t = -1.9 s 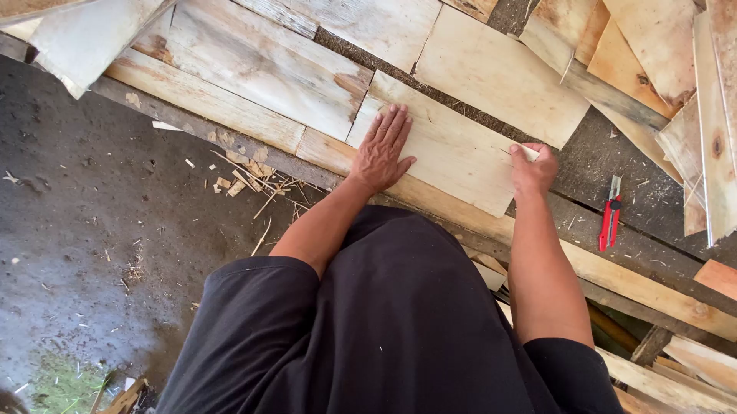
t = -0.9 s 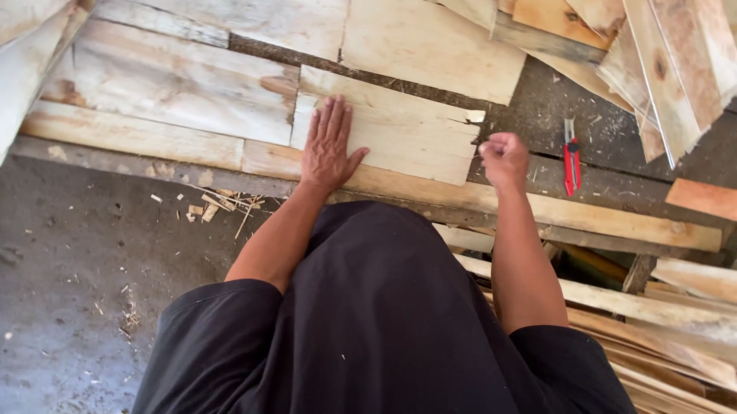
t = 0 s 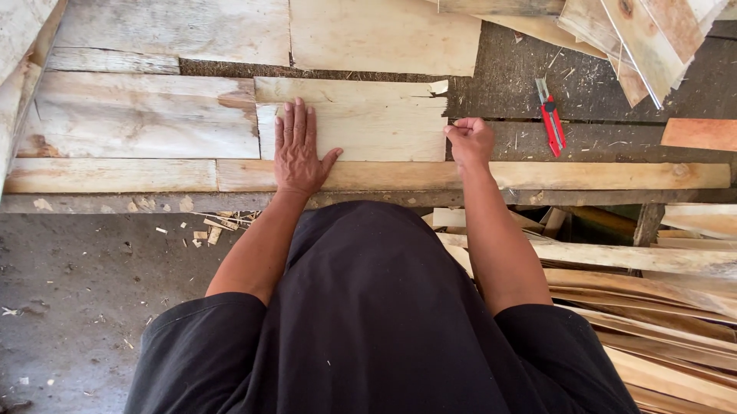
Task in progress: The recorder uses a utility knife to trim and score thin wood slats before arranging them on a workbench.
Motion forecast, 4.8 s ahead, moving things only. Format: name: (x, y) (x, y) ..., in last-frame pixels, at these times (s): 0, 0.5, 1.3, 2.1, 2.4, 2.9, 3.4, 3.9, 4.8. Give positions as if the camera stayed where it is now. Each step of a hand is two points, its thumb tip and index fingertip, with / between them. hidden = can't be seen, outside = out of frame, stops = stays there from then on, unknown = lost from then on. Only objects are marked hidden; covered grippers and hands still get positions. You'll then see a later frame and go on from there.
red utility knife: (550, 118) (550, 118) (550, 118) (550, 118) (550, 118) (550, 118) (550, 118) (541, 128) (436, 121)
left hand: (340, 149)/(308, 106) (342, 149)/(307, 107) (337, 147)/(303, 104) (336, 153)/(301, 105) (335, 152)/(300, 106) (384, 136)/(372, 95) (394, 135)/(395, 102) (399, 141)/(402, 108) (402, 147)/(404, 113)
right hand: (446, 127)/(456, 124) (444, 129)/(456, 122) (392, 131)/(423, 94) (395, 133)/(424, 95) (393, 136)/(424, 99) (392, 137)/(423, 102) (447, 131)/(463, 103) (535, 145)/(545, 132) (424, 148)/(437, 114)

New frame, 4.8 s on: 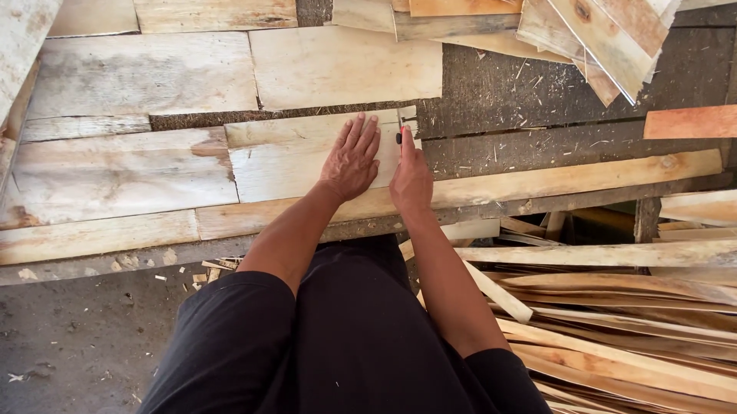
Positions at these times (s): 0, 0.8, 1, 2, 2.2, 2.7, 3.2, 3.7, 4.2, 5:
red utility knife: (401, 137) (396, 142) (397, 148) (401, 170) (401, 177) (401, 183) (403, 189) (402, 204) (408, 173) (396, 133)
right hand: (400, 161)/(408, 126) (395, 173)/(401, 133) (395, 179)/(402, 139) (400, 203)/(406, 163) (400, 209)/(406, 169) (400, 214)/(405, 175) (399, 222)/(407, 183) (402, 235)/(407, 199) (410, 201)/(415, 167) (396, 158)/(403, 124)

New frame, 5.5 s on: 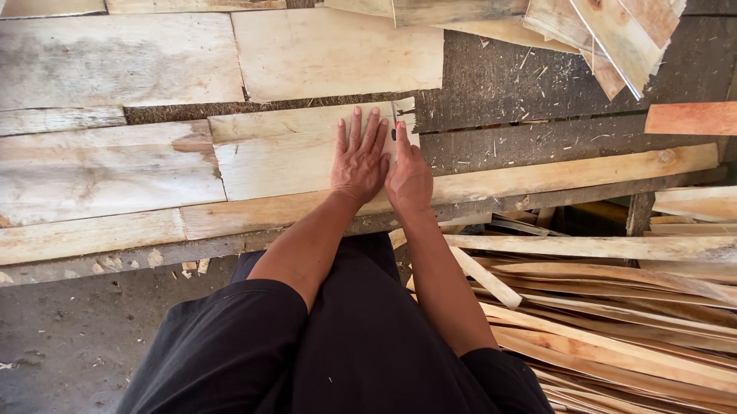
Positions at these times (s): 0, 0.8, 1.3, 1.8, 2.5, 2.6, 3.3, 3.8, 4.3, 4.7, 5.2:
red utility knife: (396, 131) (398, 150) (400, 167) (403, 193) (404, 205) (406, 207) (405, 206) (405, 208) (399, 138) stops
right hand: (395, 158)/(405, 120) (401, 180)/(405, 141) (405, 195)/(406, 156) (405, 220)/(408, 184) (411, 231)/(410, 196) (411, 228)/(410, 196) (411, 227)/(409, 196) (413, 228)/(410, 196) (401, 164)/(407, 128) (399, 155)/(406, 119) (399, 161)/(404, 120)

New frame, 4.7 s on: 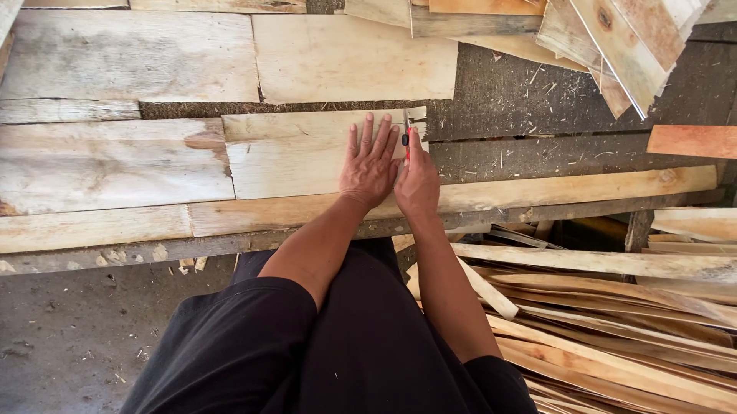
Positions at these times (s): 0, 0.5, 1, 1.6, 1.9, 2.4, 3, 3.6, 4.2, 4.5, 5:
red utility knife: (407, 139) (408, 141) (409, 164) (409, 185) (410, 195) (409, 210) (412, 210) (439, 201) (511, 114) (506, 122) (506, 122)
left hand: (399, 161)/(394, 125) (398, 162)/(395, 127) (399, 163)/(396, 127) (398, 160)/(394, 125) (398, 161)/(394, 125) (397, 162)/(394, 127) (396, 161)/(393, 126) (399, 160)/(396, 126) (395, 150)/(390, 115) stops
right hand: (408, 161)/(417, 126) (408, 167)/(415, 127) (410, 193)/(415, 155) (413, 212)/(416, 178) (412, 222)/(416, 189) (412, 236)/(414, 202) (419, 231)/(416, 200) (437, 216)/(432, 185) (495, 140)/(526, 114) (408, 157)/(431, 150) (433, 139)/(437, 135)

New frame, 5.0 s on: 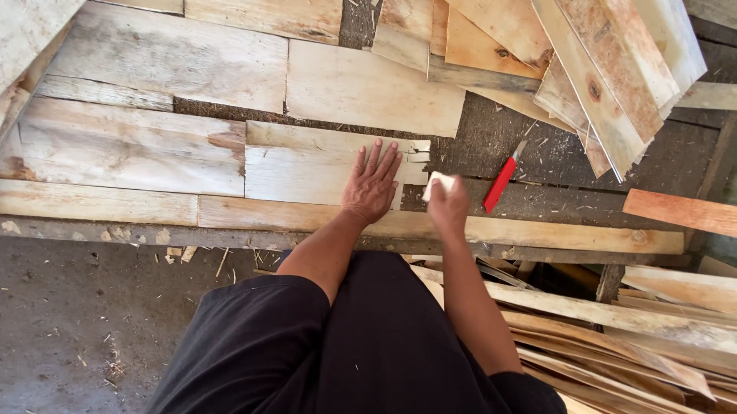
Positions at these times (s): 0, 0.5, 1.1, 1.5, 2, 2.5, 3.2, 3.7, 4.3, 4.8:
small pale veneer scraps: (439, 186) (438, 170) (437, 148) (414, 143) (425, 138) (433, 164) (421, 172) (437, 177) (321, 210) (287, 268)
left hand: (396, 182)/(398, 150) (396, 182)/(398, 151) (396, 182)/(399, 150) (395, 181)/(397, 149) (396, 181)/(398, 149) (397, 181)/(398, 150) (396, 181)/(398, 150) (398, 184)/(399, 152) (316, 203)/(331, 194) (285, 259)/(283, 255)
right hand: (435, 180)/(438, 177) (412, 161)/(420, 157) (416, 141)/(430, 131) (406, 146)/(414, 144) (426, 140)/(423, 140) (430, 165)/(430, 162) (416, 167)/(422, 165) (441, 170)/(443, 165) (327, 203)/(320, 189) (295, 282)/(260, 251)

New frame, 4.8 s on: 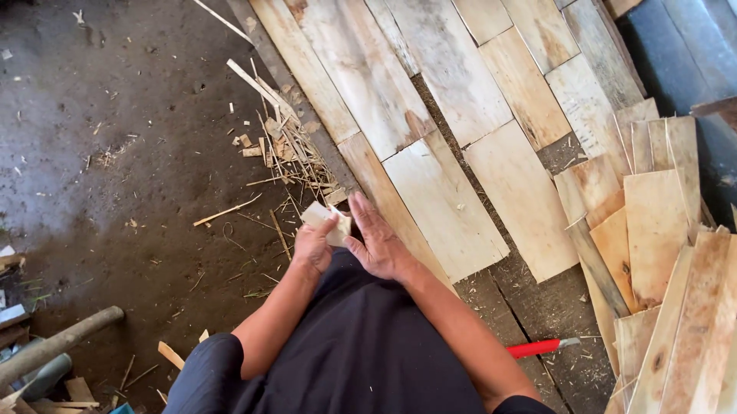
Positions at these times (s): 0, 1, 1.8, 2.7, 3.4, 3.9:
red utility knife: (539, 347) (539, 348) (525, 270) (416, 64) (417, 70) (421, 76)
left hand: (335, 216)/(334, 211) (364, 111)/(332, 73) (398, 41)/(398, 13) (388, 52)/(397, 33) (397, 48)/(399, 34) (397, 47)/(397, 39)
right hand: (345, 241)/(353, 197) (529, 345)/(542, 362) (512, 286)/(522, 279) (439, 111)/(421, 76) (440, 114)/(422, 82) (442, 121)/(427, 87)

